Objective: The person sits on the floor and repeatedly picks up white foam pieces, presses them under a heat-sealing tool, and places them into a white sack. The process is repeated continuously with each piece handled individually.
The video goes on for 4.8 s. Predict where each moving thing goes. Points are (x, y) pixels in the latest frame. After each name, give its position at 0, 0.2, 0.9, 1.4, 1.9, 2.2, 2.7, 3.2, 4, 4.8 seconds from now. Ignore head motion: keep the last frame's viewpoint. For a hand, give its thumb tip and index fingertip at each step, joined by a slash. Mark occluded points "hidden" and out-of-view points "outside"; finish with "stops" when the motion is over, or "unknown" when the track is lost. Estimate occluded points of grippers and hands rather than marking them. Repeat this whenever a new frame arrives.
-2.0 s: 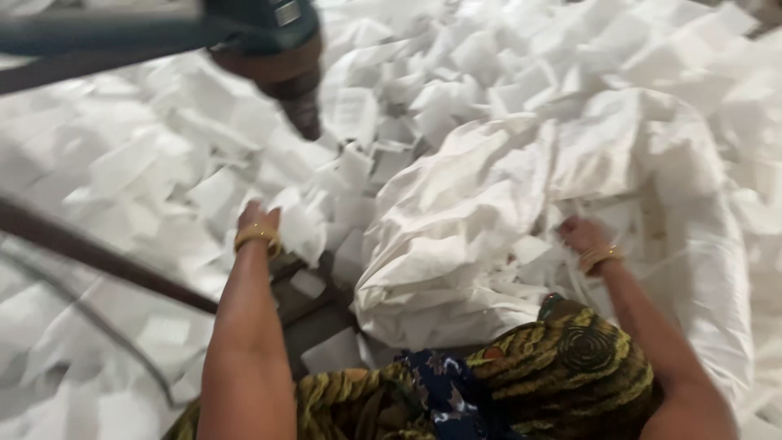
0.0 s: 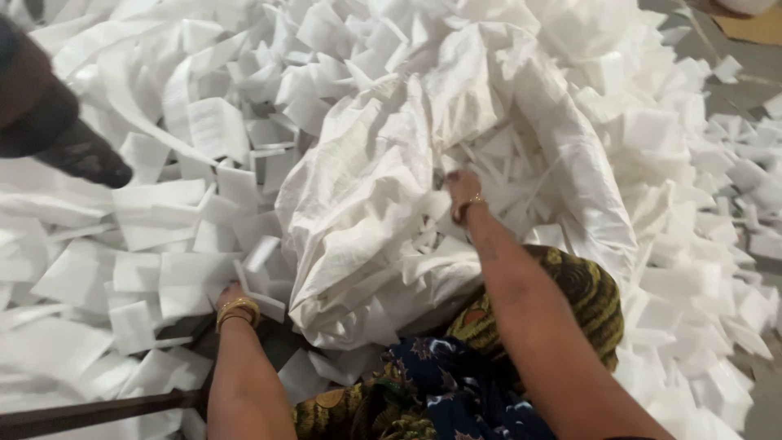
folded white foam piece: (195, 282) (195, 282) (233, 301) (266, 288) (249, 325) (230, 355) (233, 357) (236, 350) (166, 271) (207, 381)
small white foam square: hidden hidden (427, 157) (322, 229) (293, 255) (276, 271) (277, 273) (277, 271) (209, 211) (256, 284)
left hand: (236, 276)/(243, 285) (256, 274)/(251, 284) (284, 263)/(272, 256) (248, 246)/(254, 228) (235, 276)/(236, 258) (220, 295)/(214, 273) (229, 302)/(212, 276) (238, 298)/(221, 273) (140, 230)/(135, 208) (218, 310)/(197, 292)
right hand: (449, 181)/(454, 178) (425, 221)/(435, 204) (436, 174)/(443, 161) (339, 238)/(327, 205) (306, 267)/(296, 229) (296, 284)/(266, 236) (292, 289)/(262, 240) (291, 283)/(263, 237) (254, 155)/(173, 174) (295, 315)/(246, 249)

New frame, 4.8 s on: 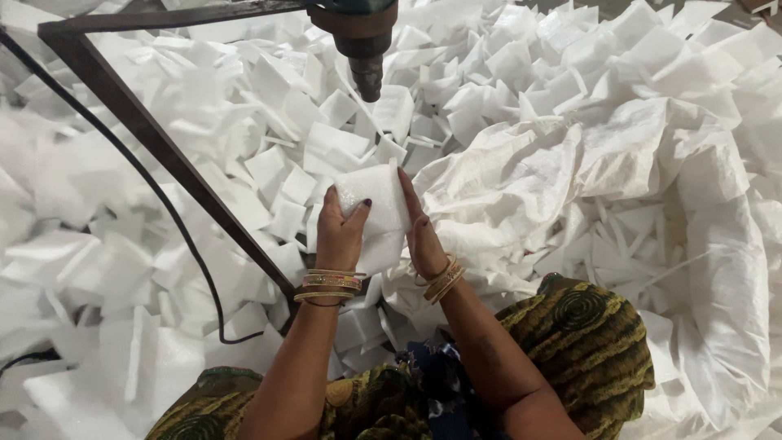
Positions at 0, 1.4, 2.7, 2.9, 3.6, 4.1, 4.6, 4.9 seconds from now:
folded white foam piece: (370, 215) (384, 229) (396, 203) (394, 218) (411, 224) (410, 224) (411, 241) (403, 236)
small white foam square: (400, 196) (355, 207) (367, 204) (368, 219) (378, 225) (377, 228) (382, 225) (375, 222)
left hand: (367, 201)/(357, 186) (332, 185)/(347, 183) (353, 168)/(375, 171) (350, 176)/(379, 171) (341, 172)/(355, 174) (383, 198)/(375, 174) (387, 214)/(376, 149) (376, 200)/(360, 150)
right hand: (426, 218)/(402, 172) (396, 226)/(399, 203) (396, 192)/(399, 183) (393, 205)/(393, 196) (428, 208)/(421, 210) (422, 248)/(415, 229) (435, 213)/(437, 197) (429, 206)/(427, 196)

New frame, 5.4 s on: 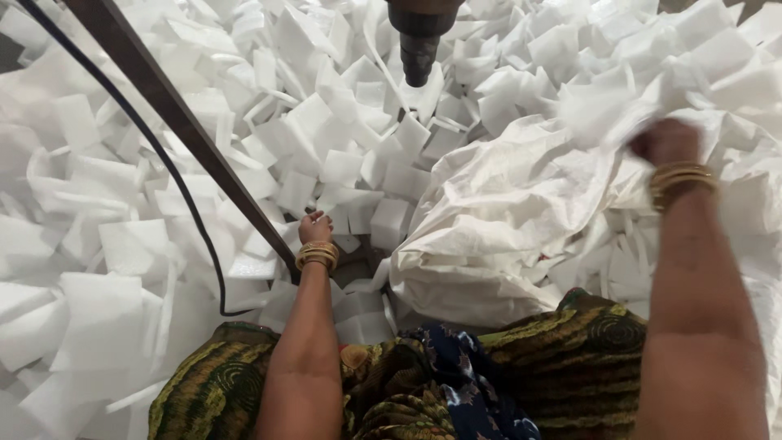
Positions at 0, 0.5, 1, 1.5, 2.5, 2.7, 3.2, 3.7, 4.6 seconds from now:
folded white foam piece: (348, 208) (348, 208) (371, 200) (367, 205) (370, 210) (409, 209) (434, 214) (474, 238) (496, 233)
small white foam square: hidden hidden hidden (592, 245) (413, 202) (439, 187) (447, 190) (450, 197) (457, 193)
left hand: (328, 213)/(322, 209) (346, 204)/(325, 190) (354, 213)/(345, 206) (348, 183)/(343, 173) (337, 186)/(325, 148) (352, 180)/(370, 190) (385, 192)/(387, 188) (404, 199)/(406, 176) (417, 201)/(414, 175)
right hand: (649, 119)/(645, 124) (585, 276)/(593, 271) (561, 308)/(569, 305) (602, 253)/(605, 246) (426, 219)/(423, 206) (445, 205)/(449, 190) (456, 202)/(452, 186) (456, 213)/(456, 187) (468, 197)/(463, 170)

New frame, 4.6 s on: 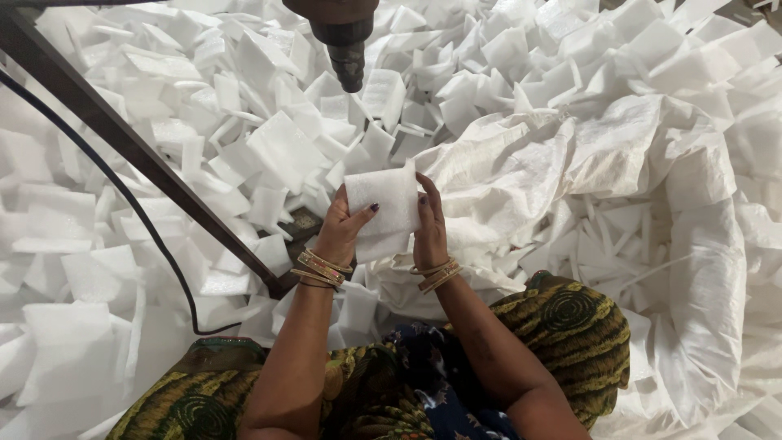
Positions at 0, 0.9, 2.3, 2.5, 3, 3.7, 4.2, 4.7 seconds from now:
folded white foam piece: (380, 210) (363, 191) (320, 216) (330, 211) (377, 213) (396, 147) (390, 183) (393, 213)
small white foam square: (413, 196) (390, 168) (341, 188) (341, 181) (341, 200) (358, 148) (359, 188) (362, 215)
left hand: (376, 207)/(372, 182) (353, 187)/(348, 166) (308, 215)/(289, 193) (299, 211)/(287, 196) (312, 180)/(323, 180) (336, 113)/(353, 119) (344, 149)/(365, 161) (347, 172)/(376, 186)
right hand: (422, 199)/(417, 174) (435, 167)/(385, 148) (389, 205)/(376, 163) (400, 205)/(394, 190) (395, 214)/(388, 193) (410, 132)/(406, 125) (400, 168)/(395, 162) (404, 198)/(397, 192)

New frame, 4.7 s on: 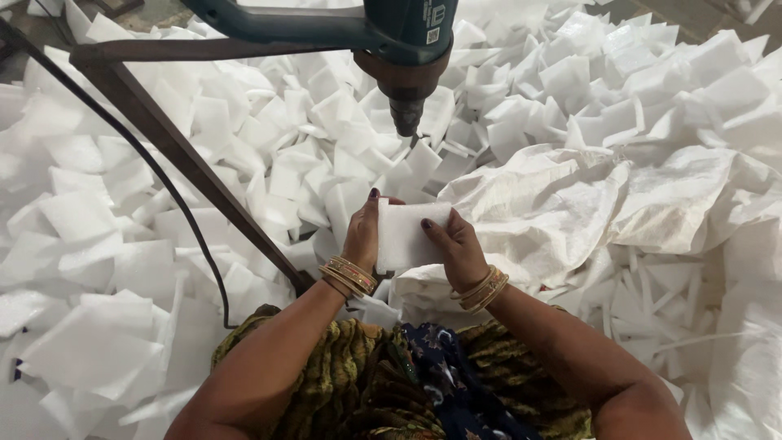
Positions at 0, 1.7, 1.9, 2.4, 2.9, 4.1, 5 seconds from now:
folded white foam piece: (415, 236) (526, 167) (707, 96) hidden hidden hidden hidden
folded white foam piece: hidden hidden hidden (371, 319) (347, 296) (378, 258) (390, 249)
small white foam square: hidden hidden hidden hidden hidden (410, 246) (420, 230)
left hand: (373, 190)/(401, 205) (363, 235)/(360, 226) (347, 257)/(339, 245) (380, 298)/(357, 301) (353, 288)/(351, 280) (371, 254)/(373, 241) (382, 237)/(386, 227)
right hand: (428, 224)/(422, 215) (548, 177)/(550, 162) (696, 124)/(682, 135) (552, 316)/(561, 301) (533, 335)/(542, 315) (420, 259)/(416, 237) (427, 232)/(414, 206)

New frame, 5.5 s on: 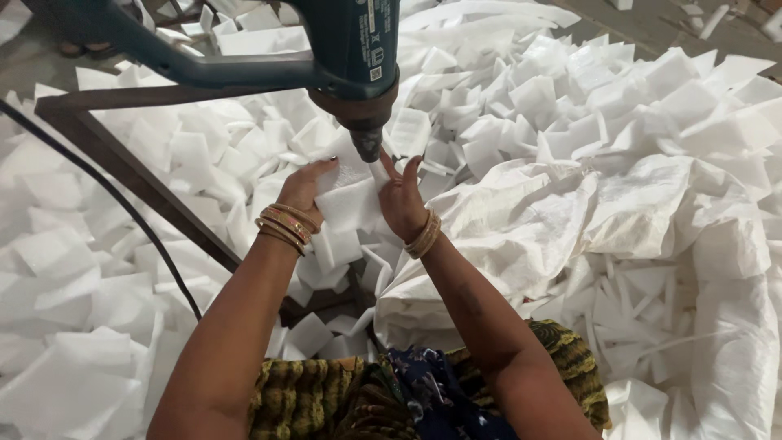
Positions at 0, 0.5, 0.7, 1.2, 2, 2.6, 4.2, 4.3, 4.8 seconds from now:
folded white foam piece: (348, 193) (357, 245) (357, 249) (349, 235) (404, 232) (412, 189) (576, 187) (663, 108) hidden
small white foam square: (379, 172) (387, 230) (387, 235) (371, 213) (377, 222) (378, 182) hidden hidden hidden
left hand: (333, 158)/(340, 156) (353, 237)/(354, 222) (353, 241)/(357, 228) (331, 225)/(329, 211) (368, 196)/(380, 207) (363, 146)/(381, 153) (319, 246)/(314, 247) (341, 278)/(333, 272) (367, 314)/(365, 305)
right hand: (417, 155)/(373, 151) (394, 263)/(389, 208) (392, 273)/(388, 213) (430, 246)/(416, 215) (414, 228)/(416, 207) (421, 177)/(428, 157) (614, 180)/(600, 176) (687, 154)/(673, 157) (557, 327)/(565, 324)

